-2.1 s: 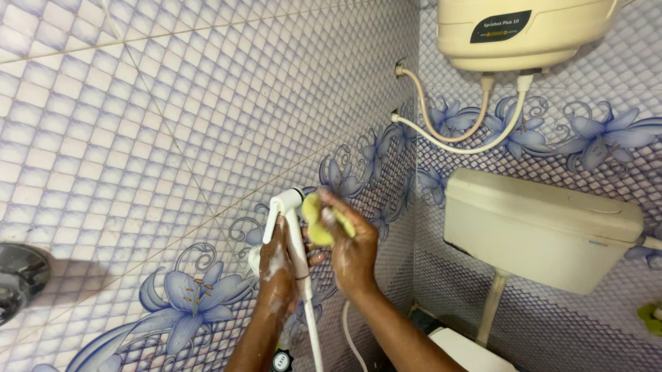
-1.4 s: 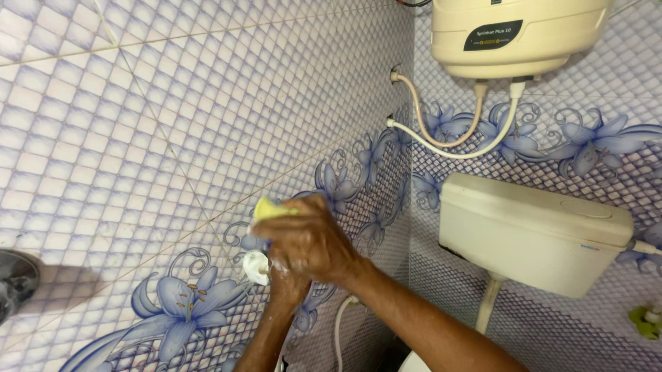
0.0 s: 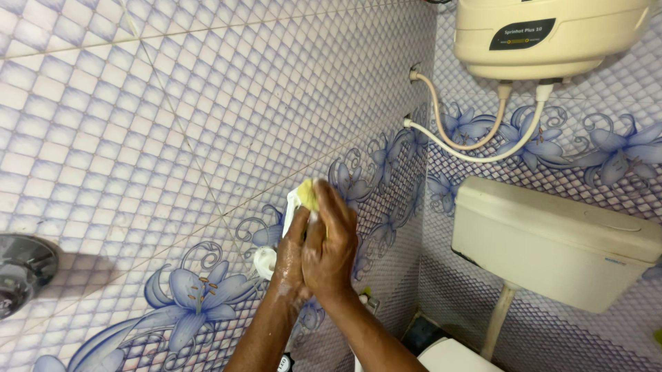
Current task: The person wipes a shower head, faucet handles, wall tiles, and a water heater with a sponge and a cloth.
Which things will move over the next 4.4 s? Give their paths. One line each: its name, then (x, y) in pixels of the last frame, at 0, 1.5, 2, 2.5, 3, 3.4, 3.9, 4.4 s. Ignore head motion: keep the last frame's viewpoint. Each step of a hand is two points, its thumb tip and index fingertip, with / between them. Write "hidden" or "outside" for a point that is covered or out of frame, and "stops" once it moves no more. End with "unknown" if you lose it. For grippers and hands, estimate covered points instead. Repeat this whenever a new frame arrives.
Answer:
white handheld bidet sprayer with hose: (293, 212) (283, 197) (299, 177) (287, 170) (297, 150) (303, 177) (303, 178) (311, 182)
yellow sponge cloth: (307, 195) (332, 259) (314, 251) (287, 285) (295, 294) (344, 233) (328, 230) (319, 245)
left hand: (297, 208)/(317, 200) (281, 176)/(288, 173) (298, 156)/(313, 168) (294, 154)/(306, 173) (319, 152)/(314, 170) (322, 175)/(321, 174) (329, 173)/(318, 182) (334, 176)/(325, 183)
right hand: (320, 214)/(320, 185) (330, 252)/(335, 226) (286, 263)/(287, 230) (275, 288)/(288, 233) (274, 305)/(288, 259) (322, 252)/(366, 201) (300, 254)/(298, 237) (313, 262)/(300, 251)

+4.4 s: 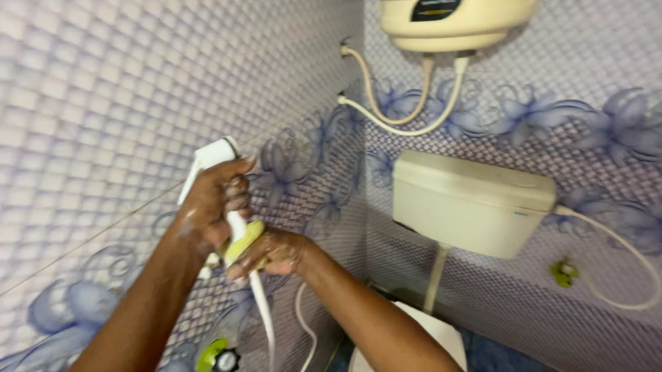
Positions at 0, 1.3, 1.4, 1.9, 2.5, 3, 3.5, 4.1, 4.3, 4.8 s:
white handheld bidet sprayer with hose: (221, 176) (204, 166) (227, 179) (256, 163) (294, 126) (271, 155) (244, 171) (238, 170) (274, 133) (262, 106)
yellow sponge cloth: (244, 242) (255, 279) (244, 245) (255, 239) (274, 329) (256, 262) (240, 272) (260, 275) (279, 332) (273, 308)
left hand: (248, 167)/(238, 175) (231, 138)/(227, 148) (256, 156)/(251, 170) (251, 199)/(257, 195) (279, 269)/(279, 282) (240, 255)/(238, 233) (243, 264)/(236, 259) (263, 260)/(247, 251) (275, 291)/(265, 288) (271, 278)/(266, 283)
right hand: (238, 261)/(224, 252) (229, 284)/(232, 258) (224, 261)/(234, 224) (251, 210)/(240, 204) (265, 147)/(261, 158) (245, 174)/(245, 187) (215, 193)/(218, 204) (205, 196)/(215, 203) (237, 161)/(242, 171) (235, 160)/(230, 178)

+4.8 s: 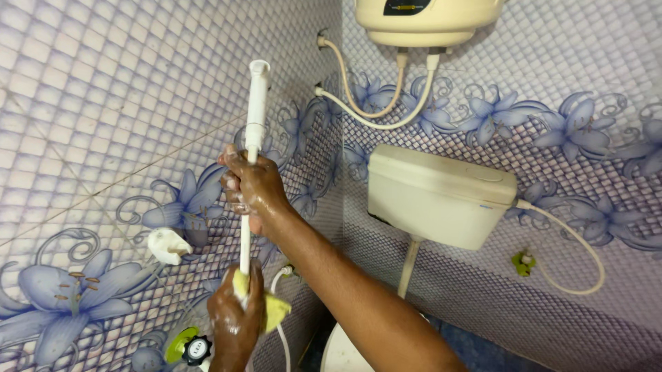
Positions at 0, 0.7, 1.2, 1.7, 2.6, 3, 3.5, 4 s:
white handheld bidet sprayer with hose: (257, 101) (324, 217) (361, 237) (348, 268) (325, 327) (330, 333) (310, 330) (275, 324)
yellow sponge cloth: (259, 300) (257, 313) (248, 294) (257, 282) (255, 277) (261, 284) (283, 307) (205, 182)
left hand: (257, 271)/(252, 275) (256, 280)/(254, 284) (254, 267)/(243, 259) (256, 252)/(251, 251) (253, 253)/(248, 254) (256, 266)/(255, 269) (279, 323)/(274, 302) (193, 165)/(226, 172)
right hand: (228, 153)/(221, 170) (277, 180)/(266, 198) (254, 192)/(237, 214) (262, 158)/(254, 175) (271, 156)/(263, 169) (260, 164)/(254, 171) (245, 162)/(232, 176) (193, 202)/(188, 228)

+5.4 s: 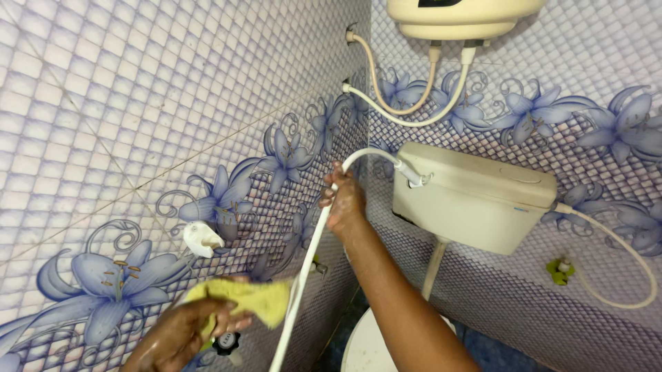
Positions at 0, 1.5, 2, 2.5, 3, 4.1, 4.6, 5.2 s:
white handheld bidet sprayer with hose: (412, 175) (190, 196) (174, 185) (192, 207) (170, 221) stops
yellow sponge cloth: (240, 300) (188, 283) (125, 260) (121, 275) (122, 249) (258, 138) (192, 59) (161, 27)
left hand: (228, 307)/(244, 287) (182, 288)/(187, 267) (101, 277)/(113, 247) (85, 285)/(103, 250) (98, 253)/(114, 222) (141, 100)/(133, 37) (128, 28)/outside (112, 4)/outside
right hand: (338, 169)/(334, 167) (183, 216)/(182, 201) (185, 209)/(167, 186) (201, 241)/(200, 203) (214, 205)/(208, 190) (257, 124)/(283, 118) (192, 58)/(219, 24) (181, 27)/outside

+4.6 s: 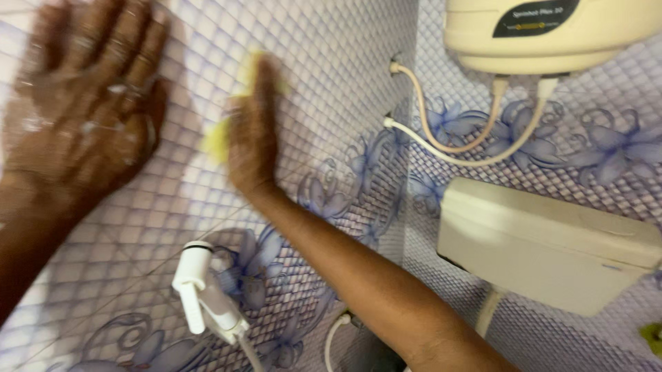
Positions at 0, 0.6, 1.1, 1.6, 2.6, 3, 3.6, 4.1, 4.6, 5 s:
yellow sponge cloth: (236, 112) (205, 82) (213, 50) (233, 24) (313, 198) (312, 243) (312, 259) hidden hidden hidden
left hand: (171, 97)/(168, 34) (156, 68)/(155, 8) outside outside (136, 233)/(145, 171) (156, 298)/(163, 241) outside/(129, 315) unknown
right hand: (235, 111)/(264, 73) (226, 80)/(225, 29) (224, 59)/(212, 9) (232, 17)/outside (314, 179)/(339, 163) (306, 230)/(325, 208) (307, 266)/(323, 224) unknown

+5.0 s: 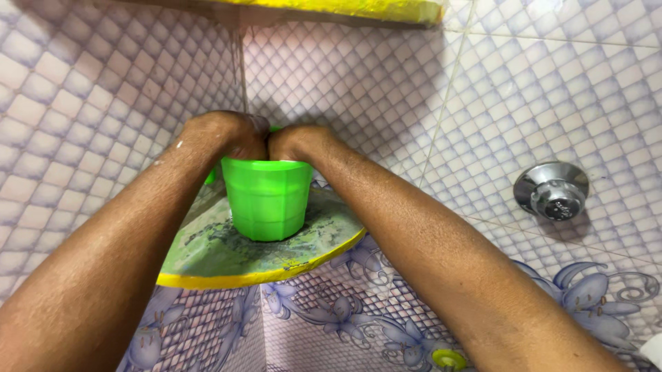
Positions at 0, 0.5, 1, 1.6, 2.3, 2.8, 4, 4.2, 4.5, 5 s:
yellow sponge cloth: (270, 129) (268, 135) (273, 120) (273, 118) (476, 193) (471, 261) (522, 290) (615, 308) (591, 335) (576, 371)
left hand: (267, 166)/(264, 146) (270, 154)/(288, 120) (285, 140)/(258, 112) (262, 118)/(262, 123) (456, 201)/(454, 160) (454, 271)/(470, 236) (519, 292)/(546, 262) (513, 285)/(549, 274) (525, 269)/(557, 259) (529, 280)/(574, 275)
right hand: (285, 165)/(281, 155) (277, 121)/(252, 105) (298, 104)/(273, 101) (292, 101)/(275, 98) (491, 228)/(513, 196) (461, 275)/(457, 261) (519, 307)/(522, 293) (597, 311)/(622, 299) (581, 343)/(599, 330) (546, 337)/(592, 329)

